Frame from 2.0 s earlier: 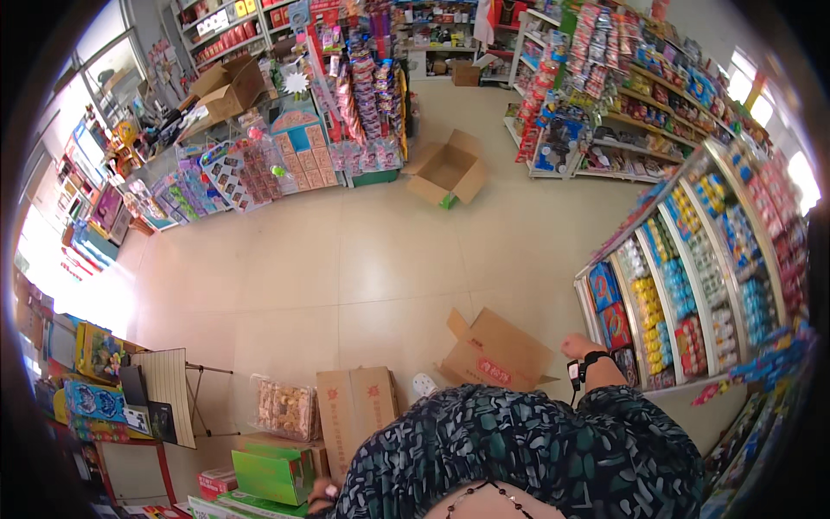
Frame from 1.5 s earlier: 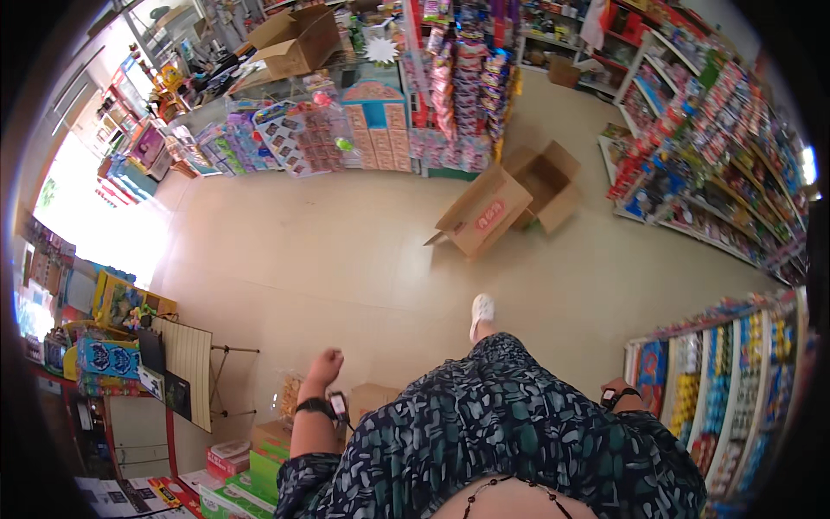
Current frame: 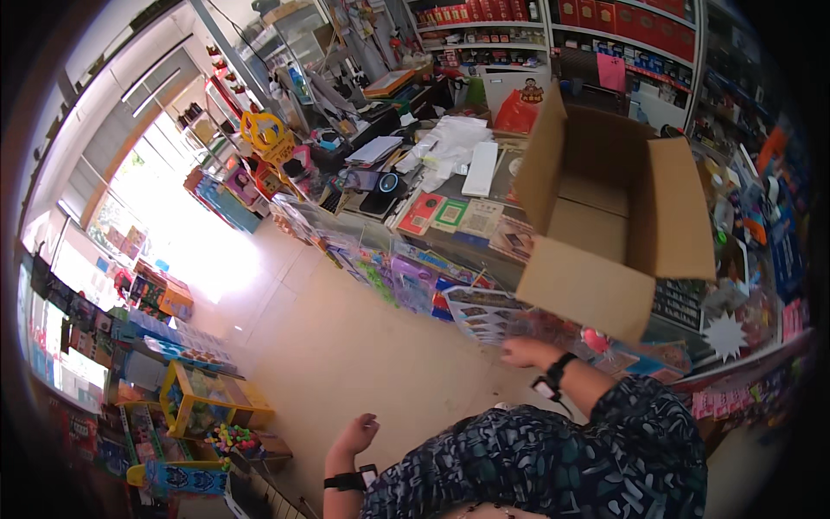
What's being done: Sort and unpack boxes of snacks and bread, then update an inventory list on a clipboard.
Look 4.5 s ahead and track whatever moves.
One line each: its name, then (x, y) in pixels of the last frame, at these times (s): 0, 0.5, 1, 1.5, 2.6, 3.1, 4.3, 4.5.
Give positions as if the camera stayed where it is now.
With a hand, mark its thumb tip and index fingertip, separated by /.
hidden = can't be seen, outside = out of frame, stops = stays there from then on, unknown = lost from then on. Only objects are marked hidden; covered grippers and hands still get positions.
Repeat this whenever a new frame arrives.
red pen: hidden hidden hidden (496, 138) (497, 205) (488, 190) (484, 198) (485, 199)
narrow white notepad: (481, 169) (481, 169) (481, 169) (481, 169) (458, 213) (465, 219) stops
left hand: (378, 424)/(373, 418) (349, 274)/(352, 271) (357, 246)/(363, 242) (386, 244)/(394, 242) (442, 219)/(438, 201) (451, 219)/(462, 205) unknown
right hand: (504, 359)/(507, 354) (429, 223)/(431, 225) (439, 162)/(439, 159) (500, 144)/(498, 139) (501, 187)/(492, 201) (480, 180)/(476, 184) (472, 195)/(472, 196) (472, 196)/(473, 197)

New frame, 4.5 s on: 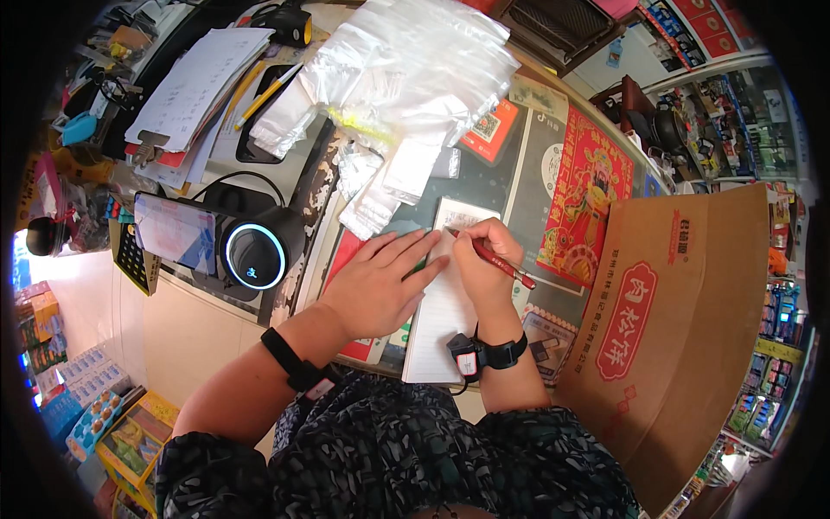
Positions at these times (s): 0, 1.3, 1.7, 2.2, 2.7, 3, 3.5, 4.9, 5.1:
red pen: (495, 259) (499, 262) (498, 264) (507, 264) (504, 265) (506, 264) (506, 264) (267, 82) (227, 98)
right hand: (461, 235)/(464, 239) (466, 235)/(469, 240) (466, 237)/(468, 242) (478, 232)/(480, 230) (466, 237)/(469, 238) (470, 236)/(473, 238) (471, 236)/(475, 239) (228, 101)/(234, 119) (206, 121)/(214, 132)

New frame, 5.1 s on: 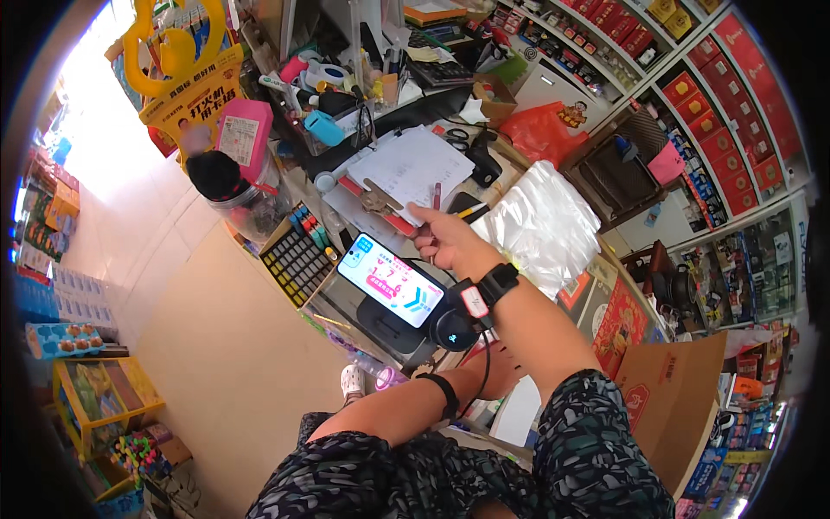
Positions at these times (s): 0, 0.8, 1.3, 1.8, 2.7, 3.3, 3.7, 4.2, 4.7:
red pen: (437, 199) (651, 370) (593, 386) (558, 395) (605, 406) (588, 416) (600, 410) (590, 390) (590, 391)
narrow white notepad: (519, 410) (519, 410) (519, 410) (521, 400) (524, 383) stops
clipboard with inventory sheets: (406, 175) (550, 400) (495, 382) (511, 383) (566, 400) stops
left hand: (518, 376)/(530, 363) (481, 319)/(511, 337) (451, 392)/(465, 370) (468, 423)/(476, 398) (506, 375)/(533, 354) (507, 372)/(536, 351) unknown
right hand: (413, 203)/(414, 215) (621, 394)/(614, 384) (593, 379)/(564, 381) (542, 403)/(543, 385) (604, 400)/(606, 396) (581, 397)/(582, 393) (590, 392)/(591, 392) (577, 371)/(578, 371) (579, 371)/(579, 374)

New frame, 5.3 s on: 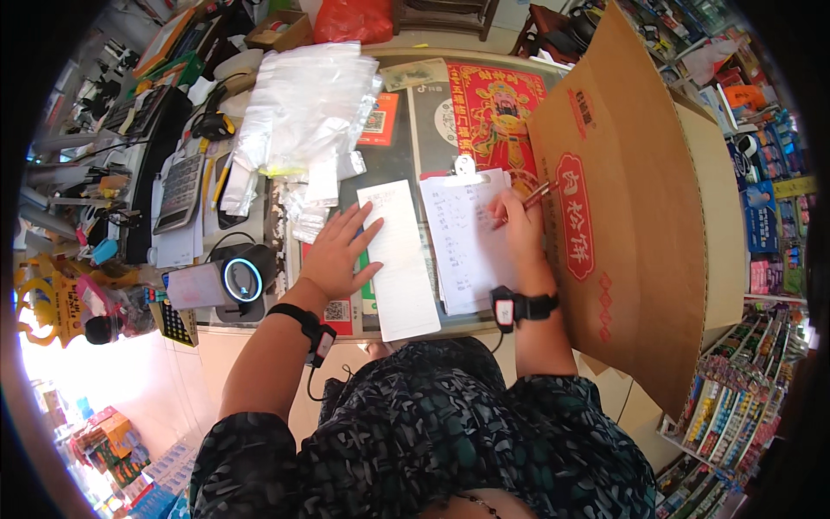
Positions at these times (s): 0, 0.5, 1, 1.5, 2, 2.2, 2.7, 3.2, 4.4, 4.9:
red pen: (528, 202) (527, 204) (540, 179) (476, 181) (412, 186) (429, 227) (400, 220) hidden hidden hidden
clipboard with inventory sheets: (471, 241) (486, 238) (476, 229) (337, 155) (301, 165) (301, 165) (301, 165) (301, 165) hidden hidden
black-handled scissors: (197, 126) (197, 126) (197, 126) (197, 126) (197, 126) (197, 126) (187, 116) hidden outside outside
left hand: (376, 263)/(381, 221) (388, 260)/(387, 217) (225, 282)/(214, 245) (166, 239)/(157, 213) (201, 140)/(202, 132) (204, 145)/(203, 134) (191, 134)/(184, 128) (196, 290)/(194, 277) unknown
right hand: (502, 196)/(495, 205) (509, 215)/(522, 205) (509, 195)/(510, 192) (383, 114)/(388, 120) (405, 198)/(410, 211) (423, 241)/(425, 250) (394, 239)/(399, 252) (271, 284)/(265, 231) outside outside

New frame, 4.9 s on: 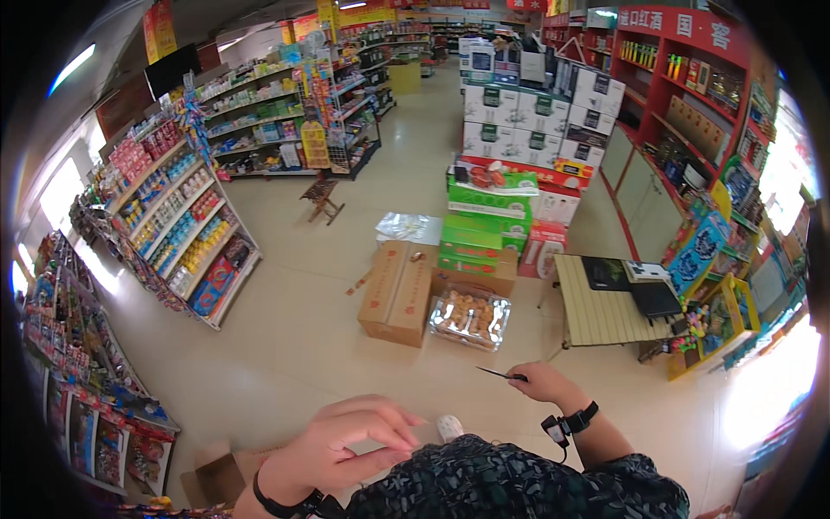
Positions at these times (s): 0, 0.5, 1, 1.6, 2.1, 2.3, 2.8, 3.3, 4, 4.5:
black-handled scissors: (506, 375) (374, 306) (331, 272) (362, 253) (360, 257) (347, 235) (354, 228) (353, 241) (352, 279) (347, 306)
wooden folding stool: (322, 199) (322, 199) (322, 199) (322, 199) (322, 199) (322, 199) (324, 195) (321, 200) (305, 254) (310, 237)
left hand: (405, 456)/(403, 447) (238, 322)/(238, 328) (209, 279)/(207, 279) (266, 215)/(266, 216) (307, 204)/(307, 206) (319, 204)/(319, 206) (320, 214)/(318, 208) (313, 216)/(312, 209) (288, 268)/(286, 273) (327, 201)/(322, 206)
right hand: (513, 382)/(511, 378) (383, 308)/(384, 309) (340, 276)/(342, 280) (365, 261)/(367, 265) (359, 266)/(360, 272) (347, 241)/(347, 244) (351, 232)/(349, 235) (350, 245)/(347, 248) (347, 282)/(345, 284) (342, 308)/(339, 310)

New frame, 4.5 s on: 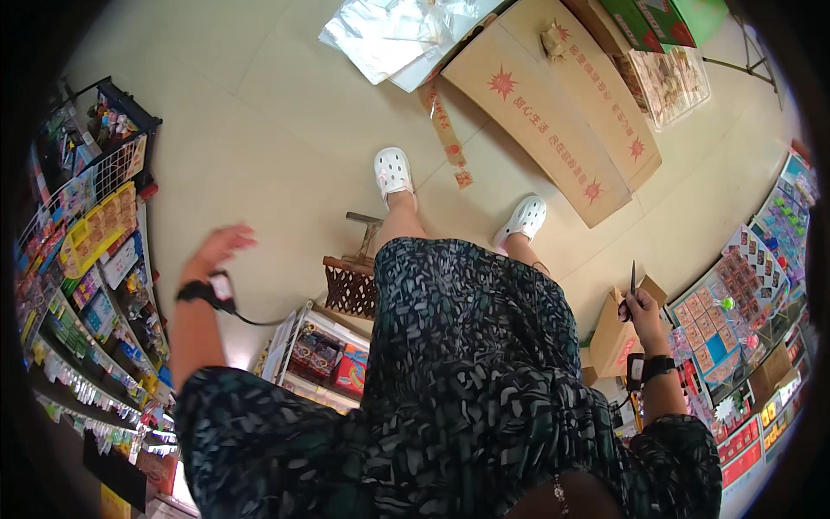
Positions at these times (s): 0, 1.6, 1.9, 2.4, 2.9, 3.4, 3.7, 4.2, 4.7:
black-handled scissors: (632, 288) (555, 257) (587, 291) (599, 414) (559, 431) (611, 308) (649, 203) (627, 132) (640, 190)
long cardboard bread carton: (558, 106) (558, 106) (558, 106) (558, 106) (558, 106) (558, 106) (558, 106) (558, 106) (592, 121)
left hand: (241, 226)/(250, 233) (385, 131)/(383, 129) (384, 139)/(376, 119) (411, 208)/(432, 196) (480, 318)/(488, 305) (441, 255)/(461, 227) (465, 226)/(475, 197) (450, 210)/(464, 181) (451, 211)/(466, 183)
right hand: (627, 295)/(623, 298) (553, 275)/(553, 263) (557, 294)/(563, 286) (572, 405)/(587, 402) (527, 431)/(541, 425) (595, 315)/(591, 304) (642, 202)/(635, 201) (622, 136)/(625, 130) (634, 198)/(633, 190)

